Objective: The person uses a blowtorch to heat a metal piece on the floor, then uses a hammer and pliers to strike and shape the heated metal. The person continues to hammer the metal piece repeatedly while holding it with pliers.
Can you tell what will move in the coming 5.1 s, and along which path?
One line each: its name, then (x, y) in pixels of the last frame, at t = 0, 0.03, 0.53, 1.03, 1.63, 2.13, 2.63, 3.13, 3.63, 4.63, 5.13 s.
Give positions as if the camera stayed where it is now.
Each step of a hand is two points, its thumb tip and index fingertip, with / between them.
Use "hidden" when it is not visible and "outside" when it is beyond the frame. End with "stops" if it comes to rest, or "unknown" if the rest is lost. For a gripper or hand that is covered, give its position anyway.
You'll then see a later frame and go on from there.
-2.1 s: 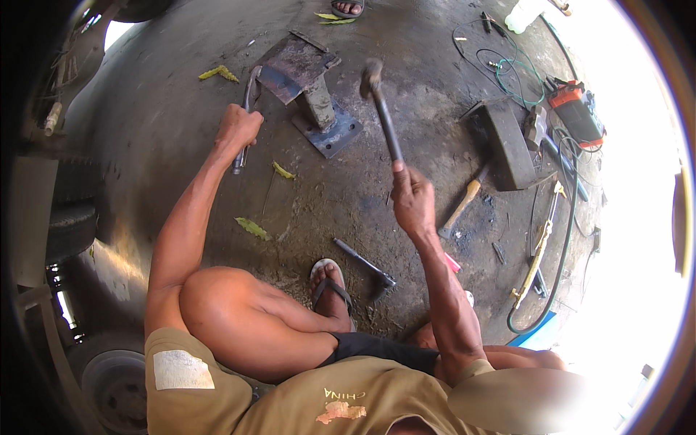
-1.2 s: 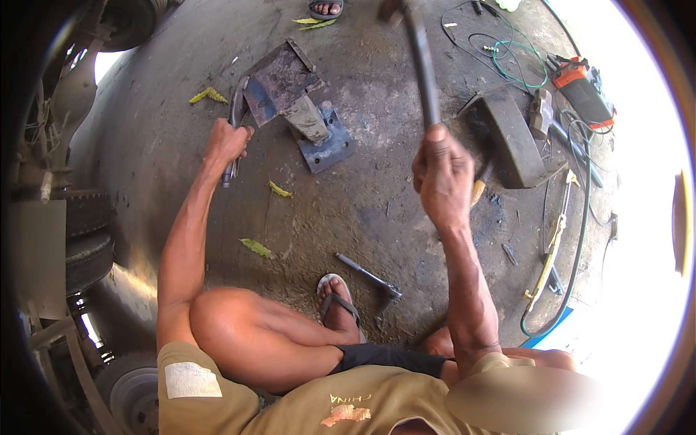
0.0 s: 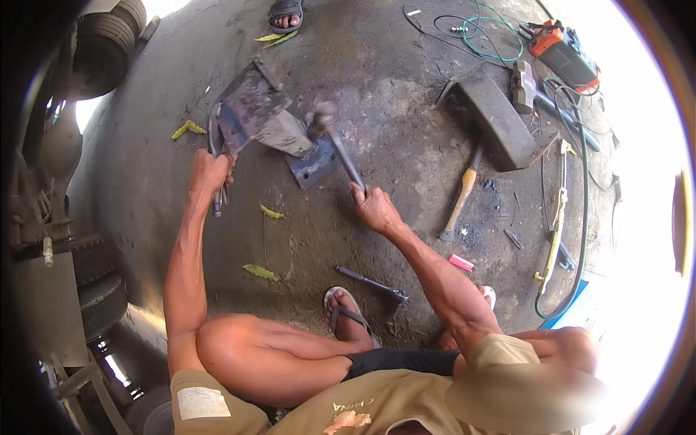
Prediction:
ball-peen hammer with metal handle: (343, 156) (353, 147) (404, 150) (535, 29) (339, 158) (613, 54) (410, 41) (324, 144) (400, 20) (411, 151) (415, 161)
locking pliers: (215, 147) (209, 151) (204, 143) (213, 137) (218, 137) (221, 145) (215, 145) (209, 152) (211, 149) (198, 165) (201, 187)
steel bracket with two end plates: (277, 128) (270, 131) (272, 132) (278, 128) (279, 130) (283, 135) (273, 135) (268, 139) (272, 136) (253, 124) (232, 125)
left hand: (229, 157)/(225, 171) (225, 160)/(222, 174) (218, 158)/(216, 165) (222, 155)/(220, 163) (231, 151)/(227, 163) (234, 153)/(231, 166) (226, 158)/(224, 168) (225, 167)/(224, 177) (225, 161)/(225, 171) (217, 150)/(215, 156) (208, 168)/(207, 178)
right hand: (356, 155)/(355, 175) (359, 162)/(359, 184) (397, 179)/(397, 191) (534, 76)/(499, 77) (350, 182)/(361, 187) (498, 29)/(455, 4) (418, 99)/(401, 124) (340, 173)/(353, 179) (352, 76)/(348, 84) (413, 170)/(413, 191) (416, 179)/(415, 200)

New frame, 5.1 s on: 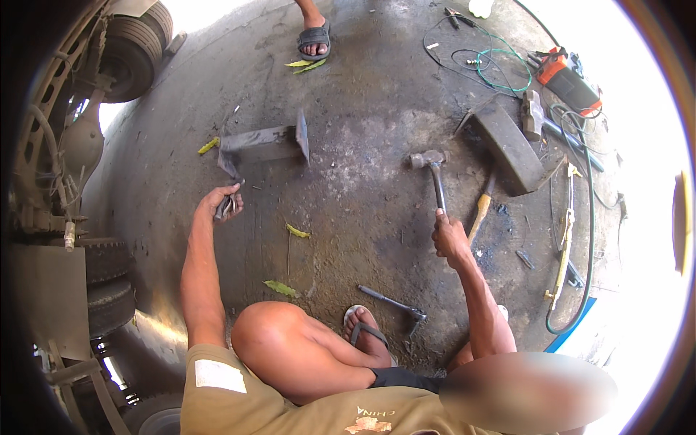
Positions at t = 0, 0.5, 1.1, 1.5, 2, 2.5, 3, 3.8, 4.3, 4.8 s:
ball-peen hammer with metal handle: (438, 190) (426, 184) (421, 185) (425, 194) (425, 194) (425, 194) (425, 194) (425, 194) (429, 173) hidden
locking pliers: (228, 201) (243, 221) (248, 243) (284, 242) (297, 188) (311, 185) (295, 192) (298, 153) (315, 163) (316, 163)
steel bracket with two end plates: (264, 145) (261, 156) (261, 156) (261, 156) (261, 156) (263, 159) (256, 158) (338, 101) stops
left hand: (237, 184)/(235, 194) (240, 216)/(242, 228) (255, 257)/(242, 265) (283, 259)/(283, 276) (301, 205)/(300, 219) (320, 179)/(309, 205) (305, 199)/(296, 208) (299, 148)/(309, 157) (336, 163)/(334, 172) (337, 161)/(332, 168)
right hand: (438, 208)/(436, 228) (423, 202)/(419, 222) (417, 204)/(417, 221) (357, 231)/(371, 234) (350, 203)/(352, 204) (324, 207)/(329, 206) (309, 227)/(313, 216) (418, 206)/(435, 194) (425, 187)/(426, 194) (475, 23)/(431, 56)

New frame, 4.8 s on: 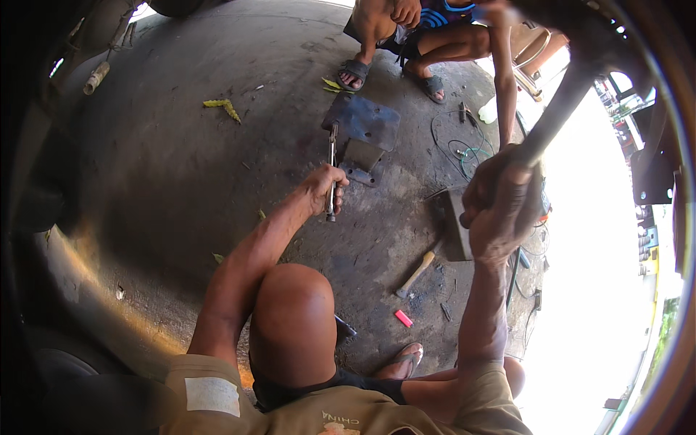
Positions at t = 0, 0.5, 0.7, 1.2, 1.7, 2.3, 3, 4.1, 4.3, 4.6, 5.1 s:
ball-peen hammer with metal handle: (560, 103) (429, 138) (486, 103) (648, 184) hidden (403, 159) (402, 139) (405, 145) (424, 139) (486, 95) (431, 141)
locking pliers: (332, 172) (329, 168) (336, 169) (341, 176) (346, 179) (339, 178) (322, 176) (305, 137) (305, 125) (309, 116) (310, 113)
steel bracket with two end plates: (361, 139) (359, 145) (366, 147) (369, 149) (372, 153) (362, 150) (355, 149) (370, 152) stops
left hand: (348, 179)/(342, 183) (341, 172)/(335, 176) (350, 172)/(342, 176) (352, 183)/(342, 185) (357, 185)/(348, 188) (351, 190)/(342, 192) (337, 181)/(328, 184) (307, 147)/(302, 150) (304, 141)/(303, 144) (295, 133)/(299, 138) (286, 131)/(292, 133)
right hand: (529, 171)/(496, 162) (421, 157)/(417, 174) (484, 144)/(467, 168) (553, 153)/(529, 120) (668, 170)/(600, 135) (408, 194)/(414, 206) (406, 164)/(412, 181) (418, 171)/(424, 176) (442, 167)/(448, 174) (494, 138)/(487, 152) (443, 169)/(444, 180)

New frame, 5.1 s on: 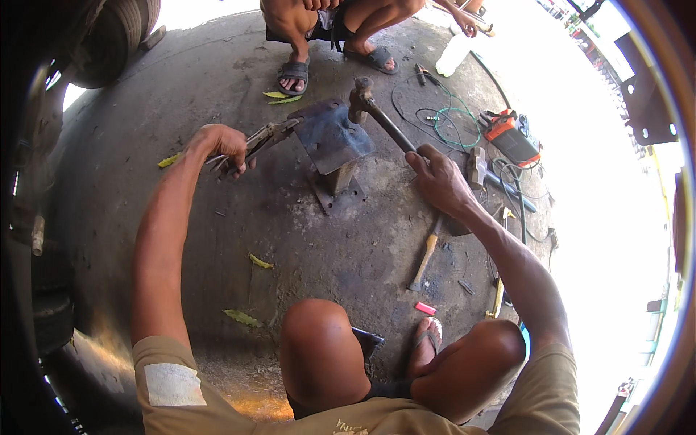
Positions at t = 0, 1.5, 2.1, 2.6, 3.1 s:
ball-peen hammer with metal handle: (391, 129) (372, 278) stops
locking pliers: (257, 141) (256, 249) stops
brass cutting torch: (501, 277) (506, 258) (528, 249) (556, 226) (558, 169)
left hand: (241, 170)/(247, 168) (343, 302)/(329, 284) (425, 316)/(425, 309) (447, 289)/(450, 276) (509, 240)/(498, 240)
right hand: (413, 156)/(419, 164) (487, 282)/(497, 289) (513, 268)/(506, 283) (549, 255)/(523, 261) (545, 175)/(515, 192)

